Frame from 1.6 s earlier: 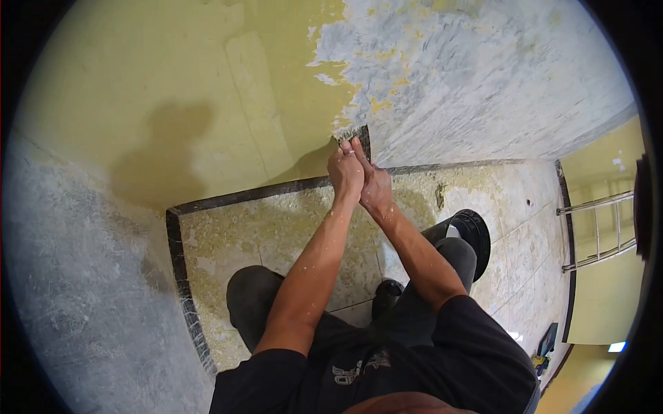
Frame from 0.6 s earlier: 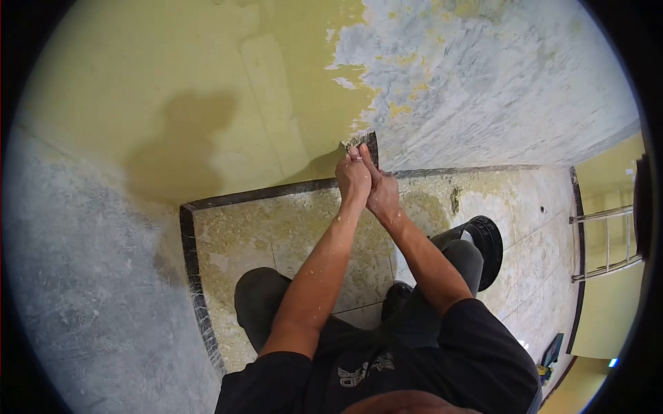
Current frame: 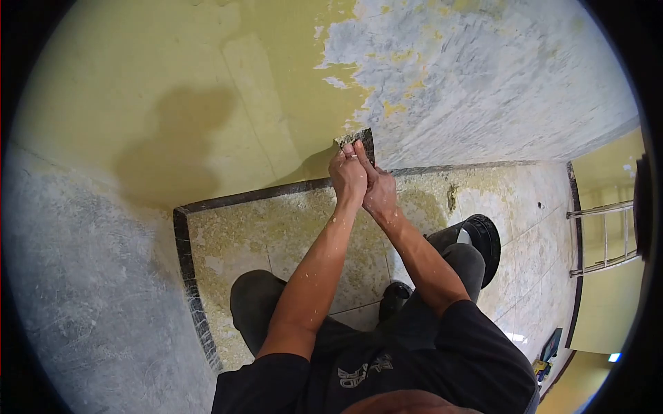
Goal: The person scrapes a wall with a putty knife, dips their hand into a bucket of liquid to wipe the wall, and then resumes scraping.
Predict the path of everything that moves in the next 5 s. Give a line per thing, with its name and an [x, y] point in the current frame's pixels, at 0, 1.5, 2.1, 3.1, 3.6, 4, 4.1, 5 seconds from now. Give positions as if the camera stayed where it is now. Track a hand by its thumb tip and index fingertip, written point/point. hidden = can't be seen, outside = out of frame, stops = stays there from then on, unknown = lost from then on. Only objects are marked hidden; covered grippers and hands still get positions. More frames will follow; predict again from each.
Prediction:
putty knife with wooden handle: [358, 150] [362, 144] [374, 143] [366, 137] [368, 144] [369, 128] [369, 133] [378, 135]
left hand: [347, 147]/[358, 155] [350, 118]/[353, 141] [366, 136]/[374, 137] [357, 132]/[367, 137] [359, 142]/[366, 144] [358, 122]/[369, 130] [356, 124]/[368, 132] [363, 122]/[380, 136]
right hand: [353, 174]/[359, 141] [364, 154]/[375, 127] [376, 142]/[366, 146] [368, 139]/[365, 152] [370, 143]/[366, 151] [371, 127]/[365, 137] [369, 131]/[363, 140] [377, 128]/[370, 145]

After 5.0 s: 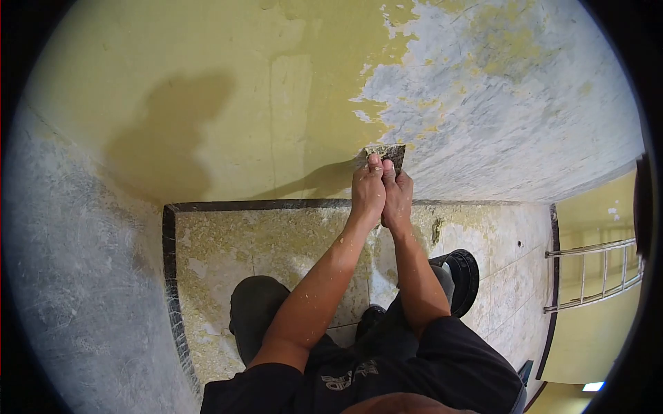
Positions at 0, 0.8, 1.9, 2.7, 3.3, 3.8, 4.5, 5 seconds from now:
putty knife with wooden handle: [385, 168] [381, 170] [383, 167] [389, 166] [383, 133] [385, 140] [376, 139] [372, 136]
left hand: [374, 154]/[386, 169] [374, 166]/[383, 170] [372, 154]/[381, 166] [379, 154]/[385, 171] [372, 136]/[381, 146] [374, 135]/[382, 146] [366, 129]/[373, 139] [358, 126]/[371, 140]
right hand: [387, 161]/[376, 175] [383, 167]/[378, 181] [384, 161]/[377, 175] [390, 160]/[380, 178] [386, 140]/[378, 154] [389, 140]/[384, 155] [380, 134]/[371, 150] [377, 137]/[367, 154]

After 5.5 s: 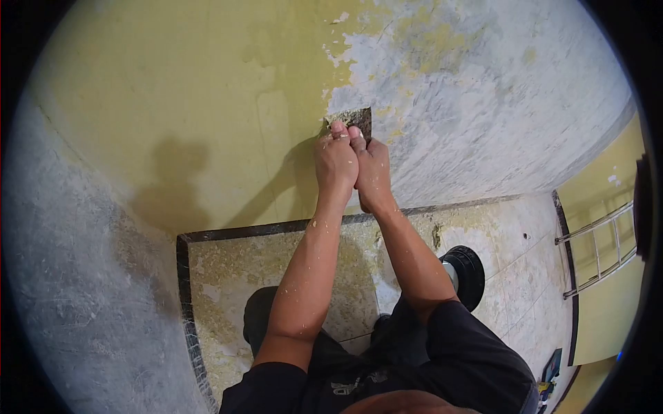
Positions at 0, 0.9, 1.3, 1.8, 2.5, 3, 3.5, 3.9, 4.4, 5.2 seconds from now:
putty knife with wooden handle: [353, 135] [365, 129] [473, 262] [447, 290] [480, 289] [482, 201] [356, 114] [353, 112] [358, 95] [361, 51]
left hand: [338, 125]/[351, 145] [349, 115]/[377, 120] [463, 247]/[462, 246] [439, 294]/[442, 284] [452, 282]/[454, 281] [471, 204]/[466, 182] [337, 95]/[356, 110] [347, 93]/[352, 111] [350, 69]/[349, 92] [348, 27]/[354, 56]
right hand: [353, 133]/[347, 153] [370, 115]/[367, 135] [479, 272]/[480, 273] [442, 289]/[443, 286] [479, 290]/[480, 285] [480, 200]/[477, 200] [358, 98]/[352, 104] [358, 100]/[356, 99] [360, 76]/[355, 79] [366, 33]/[356, 35]

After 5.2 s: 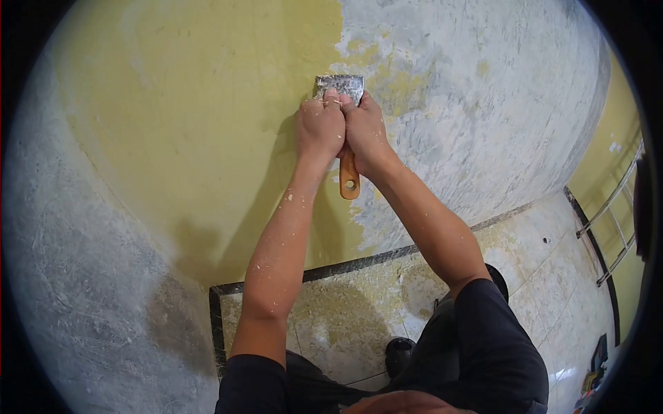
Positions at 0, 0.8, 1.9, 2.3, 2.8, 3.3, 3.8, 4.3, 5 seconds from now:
putty knife with wooden handle: [343, 112] [347, 119] [336, 154] [335, 145] [323, 95] [324, 64] [328, 88] [354, 194] [359, 165]
left hand: [330, 96]/[340, 116] [339, 102]/[343, 122] [326, 136]/[333, 154] [326, 123]/[329, 142] [316, 82]/[324, 101] [321, 48]/[325, 70] [315, 67]/[323, 94] [345, 178]/[352, 196] [347, 147]/[355, 162]
right hand: [343, 98]/[337, 101] [346, 112]/[341, 108] [335, 141]/[332, 140] [334, 129]/[331, 131] [322, 85]/[315, 85] [321, 45]/[320, 53] [323, 68]/[319, 79] [358, 191]/[354, 194] [362, 166]/[361, 156]

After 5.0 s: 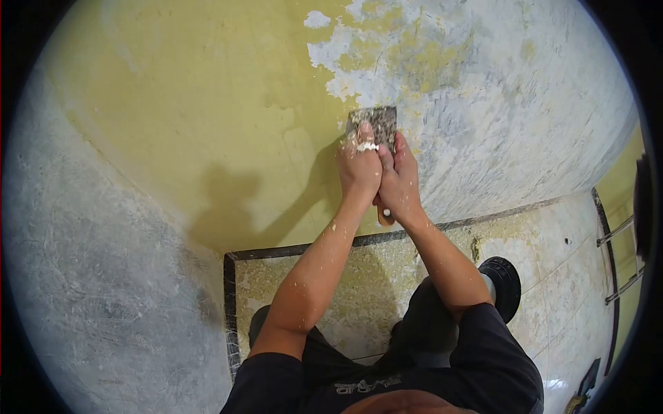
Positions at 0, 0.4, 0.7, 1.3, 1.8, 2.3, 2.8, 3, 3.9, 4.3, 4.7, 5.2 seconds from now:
putty knife with wooden handle: [377, 146] [374, 160] [370, 145] [376, 157] [375, 153] [373, 152] [374, 152] [372, 147] [373, 141] [373, 133] [374, 146] [366, 109]
left hand: [364, 125]/[374, 141] [363, 133]/[371, 157] [355, 123]/[368, 149] [365, 129]/[374, 157] [363, 120]/[368, 140] [362, 120]/[364, 138] [361, 122]/[369, 143] [360, 118]/[371, 143] [364, 117]/[371, 138] [365, 106]/[373, 131] [361, 116]/[363, 129] [361, 96]/[364, 111]
right hand: [380, 148]/[381, 135] [376, 161]/[377, 155] [370, 148]/[374, 142] [378, 158]/[379, 151] [374, 153]/[376, 146] [372, 153]/[376, 150] [374, 153]/[377, 145] [373, 149]/[378, 141] [374, 139]/[375, 133] [374, 142]/[376, 136] [374, 145]/[375, 137] [368, 114]/[368, 108]

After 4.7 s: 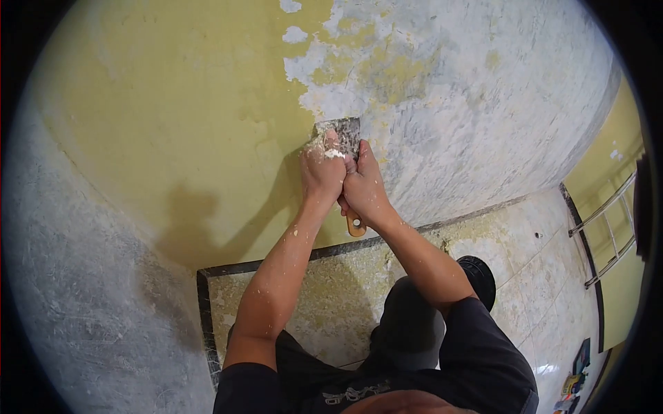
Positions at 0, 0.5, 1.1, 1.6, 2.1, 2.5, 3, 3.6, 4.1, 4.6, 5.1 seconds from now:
putty knife with wooden handle: [344, 156] [337, 121] [335, 133] [335, 133] [332, 125] [334, 126] [332, 190] [334, 198] [337, 186] [341, 195] [344, 194]
left hand: [332, 128]/[333, 141] [333, 108]/[335, 123] [329, 100]/[332, 129] [328, 111]/[321, 121] [326, 105]/[323, 119] [323, 99]/[317, 117] [321, 168]/[326, 190] [326, 181]/[331, 195] [331, 173]/[335, 186] [336, 181]/[336, 191] [340, 181]/[340, 192]
right hand: [344, 156]/[345, 148] [339, 126]/[339, 120] [338, 132]/[333, 128] [329, 127]/[331, 127] [329, 124]/[332, 121] [333, 124]/[335, 124] [332, 188]/[331, 187] [334, 194]/[333, 190] [336, 189]/[335, 182] [341, 197]/[338, 187] [345, 194]/[341, 188]

